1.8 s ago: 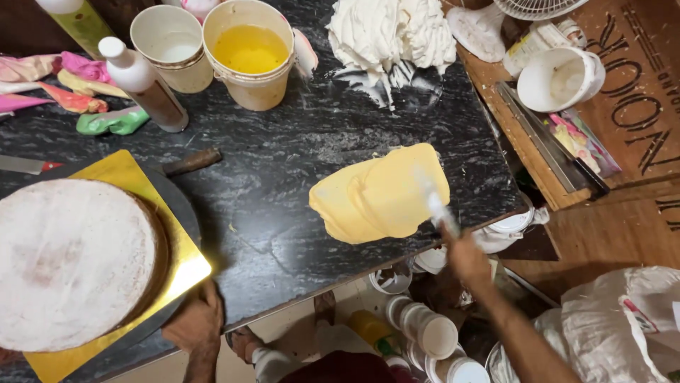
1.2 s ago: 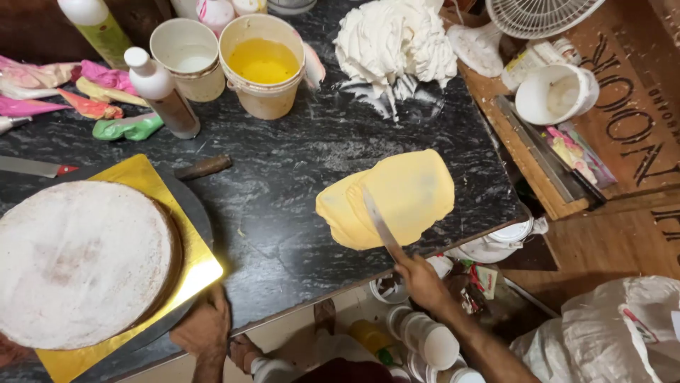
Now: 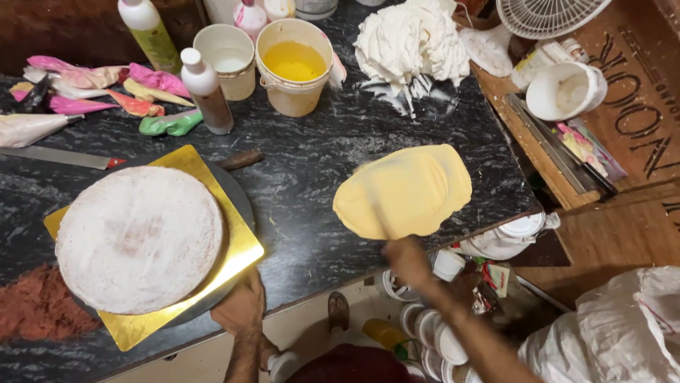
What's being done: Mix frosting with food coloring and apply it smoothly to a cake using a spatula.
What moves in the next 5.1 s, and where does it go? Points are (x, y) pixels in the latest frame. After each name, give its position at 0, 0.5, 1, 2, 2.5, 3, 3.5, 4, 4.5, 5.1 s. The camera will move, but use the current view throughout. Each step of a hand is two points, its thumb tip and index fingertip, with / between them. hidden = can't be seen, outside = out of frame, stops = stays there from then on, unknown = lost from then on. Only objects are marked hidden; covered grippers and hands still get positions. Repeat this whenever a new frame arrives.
metal icing spatula with blue handle: (386, 229) (354, 236) (429, 230) (447, 205) (399, 231) (394, 240) (426, 228) (446, 207) (436, 202) (502, 221)
left hand: (252, 263)/(238, 275) (252, 260)/(237, 270) (256, 257)/(240, 268) (258, 259)/(243, 277) (260, 260)/(243, 271) (262, 258)/(250, 274) (264, 258)/(252, 273) (265, 254)/(256, 269) (268, 257)/(254, 266) (260, 261)/(250, 283)
right hand: (402, 238)/(404, 240) (379, 258)/(374, 250) (455, 256)/(451, 248) (446, 222)/(443, 221) (420, 249)/(416, 249) (419, 266)/(402, 239) (431, 254)/(421, 237) (436, 229)/(446, 223) (444, 229)/(438, 206) (497, 238)/(506, 220)

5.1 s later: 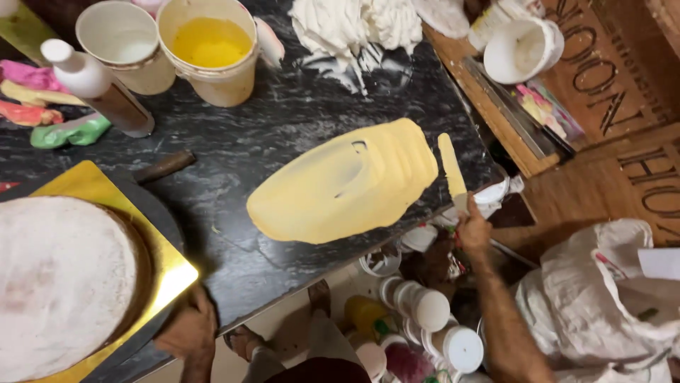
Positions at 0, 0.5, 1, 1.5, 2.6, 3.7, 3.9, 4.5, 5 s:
metal icing spatula with blue handle: (460, 200) (289, 263) (397, 210) (396, 184) (373, 191) (371, 213) (427, 174) (350, 206) (315, 229)
left hand: (200, 285)/(193, 310) (211, 282)/(198, 292) (203, 280)/(183, 290) (208, 284)/(197, 304) (209, 275)/(191, 286) (210, 274)/(199, 293) (209, 274)/(194, 289) (209, 274)/(197, 290) (216, 274)/(207, 289)
right hand: (456, 219)/(464, 199) (301, 272)/(303, 246) (423, 244)/(414, 219) (408, 204)/(402, 181) (379, 216)/(377, 205) (398, 230)/(389, 217) (422, 195)/(417, 188) (367, 224)/(365, 219) (355, 247)/(352, 237)

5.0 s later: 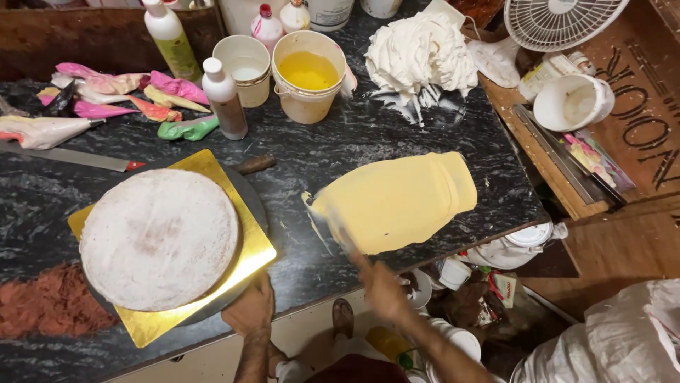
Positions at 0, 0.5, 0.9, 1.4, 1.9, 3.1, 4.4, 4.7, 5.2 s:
metal icing spatula with blue handle: (352, 248) (337, 254) (391, 241) (473, 229) (346, 289) (392, 280) (257, 260) (251, 268) (278, 249)
round cake on square gold board: (159, 239) (159, 239) (159, 239) (159, 239) (158, 260) (163, 249) (186, 243) (188, 237) (186, 249)
dark round cake turntable: (173, 245) (173, 245) (173, 245) (173, 245) (171, 269) (179, 259) (194, 257) (195, 251) (189, 265)
left hand: (263, 269)/(251, 282) (262, 266)/(249, 279) (262, 267)/(248, 277) (253, 291)/(242, 301) (85, 382)/(117, 327) (145, 335)/(117, 328) (143, 322)/(121, 305) (177, 323)/(153, 312) (197, 362)/(162, 330)
right hand: (387, 271)/(386, 262) (373, 270)/(368, 259) (407, 271)/(404, 260) (480, 251)/(476, 233) (353, 304)/(357, 279) (405, 295)/(398, 281) (296, 281)/(263, 261) (302, 291)/(271, 272) (319, 286)/(290, 263)

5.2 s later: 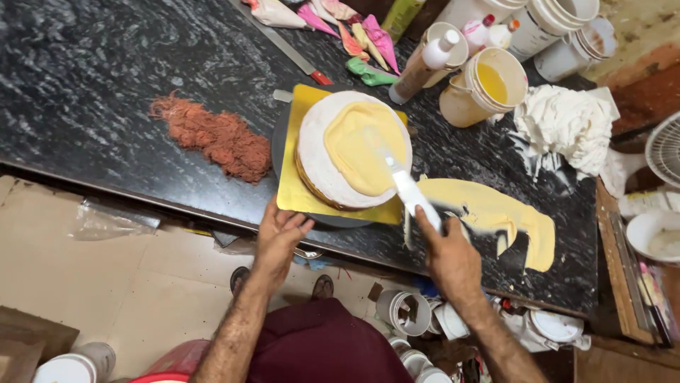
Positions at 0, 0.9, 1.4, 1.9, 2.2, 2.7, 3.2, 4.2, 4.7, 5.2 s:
metal icing spatula with blue handle: (412, 197) (404, 202) (403, 200) (394, 209) (389, 220) (382, 217) (377, 209) (385, 205) (349, 214) (505, 310)
round cake on square gold board: (354, 150) (363, 143) (353, 142) (352, 146) (363, 144) (356, 146) (361, 142) (352, 142) (366, 156) (334, 145)
dark round cake turntable: (341, 163) (347, 161) (340, 161) (343, 163) (349, 161) (341, 160) (344, 157) (337, 155) (359, 165) (336, 160)
left hand: (306, 231)/(287, 193) (337, 245)/(323, 211) (334, 245)/(320, 213) (335, 248)/(320, 216) (336, 243)/(320, 207) (334, 247)/(323, 212) (330, 253)/(324, 218) (301, 213)/(279, 185) (333, 264)/(333, 237) (285, 222)/(286, 195)
right hand: (423, 243)/(413, 213) (417, 246)/(408, 214) (414, 244)/(407, 213) (407, 251)/(398, 218) (397, 270)/(398, 236) (394, 269)/(393, 238) (397, 260)/(393, 228) (395, 253)/(394, 221) (368, 266)/(370, 229) (488, 318)/(501, 311)

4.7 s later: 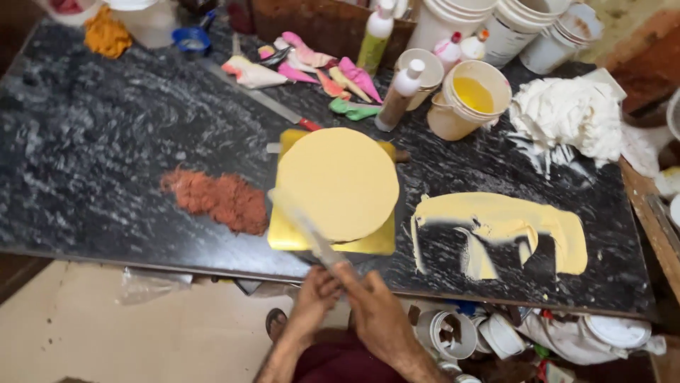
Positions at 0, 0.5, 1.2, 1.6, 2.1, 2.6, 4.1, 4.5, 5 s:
metal icing spatula with blue handle: (322, 250) (523, 300) (499, 250) (419, 282) (451, 279) (444, 304) (322, 200) (305, 195) (298, 211)
round cake on square gold board: (337, 185) (300, 184) (302, 184) (312, 177) (311, 178) (294, 179) (299, 192) (315, 190) (301, 192)
dark round cake turntable: (333, 195) (306, 198) (308, 198) (313, 192) (318, 192) (304, 196) (278, 211) (295, 201) (283, 199)
left hand: (332, 298)/(328, 270) (270, 271)/(266, 244) (259, 239)/(265, 234) (254, 224)/(252, 230) (257, 215)/(264, 222) (254, 230)/(261, 233) (311, 269)/(287, 247) (319, 253)/(291, 234) (296, 242)/(266, 226)
right hand: (353, 297)/(345, 260) (508, 313)/(520, 302) (497, 264)/(508, 251) (427, 302)/(426, 285) (444, 306)/(455, 279) (454, 319)/(447, 306) (371, 206)/(333, 192) (327, 196)/(294, 189) (317, 213)/(293, 201)

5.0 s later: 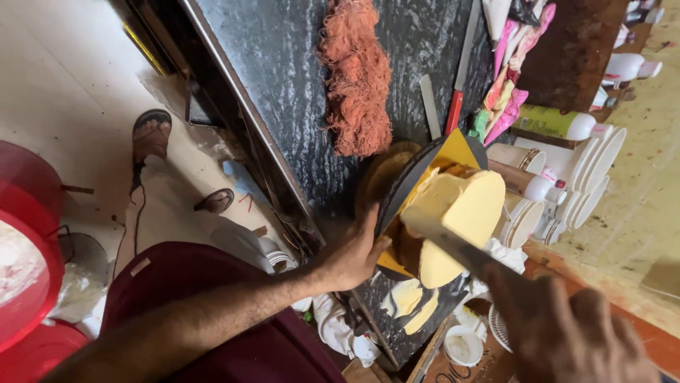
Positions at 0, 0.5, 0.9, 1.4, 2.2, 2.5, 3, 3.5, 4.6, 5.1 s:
metal icing spatula with blue handle: (483, 266) (442, 333) (388, 353) (398, 351) (491, 343) (489, 285) (469, 283) (470, 291) (387, 357) (366, 354)
round cake on square gold board: (452, 226) (427, 220) (403, 185) (390, 170) (427, 215) (434, 235) (431, 231) (445, 228) (370, 169) (374, 172)
dark round cake turntable: (422, 203) (404, 209) (396, 193) (381, 186) (401, 207) (406, 219) (405, 214) (415, 209) (362, 184) (367, 185)
left hand: (382, 236)/(370, 193) (362, 198)/(358, 172) (358, 178)/(353, 163) (352, 167)/(350, 158) (359, 191)/(349, 171) (374, 219)/(374, 205) (382, 214)/(378, 199) (397, 195)/(391, 194) (349, 150)/(347, 145) (349, 160)/(347, 150)
right hand: (519, 302)/(491, 257) (455, 372)/(460, 354) (380, 373)/(389, 365) (386, 374)/(394, 358) (502, 382)/(502, 353) (545, 336)/(520, 296) (516, 310)/(480, 275) (515, 328)/(480, 289) (377, 367)/(383, 360) (364, 357)/(370, 354)

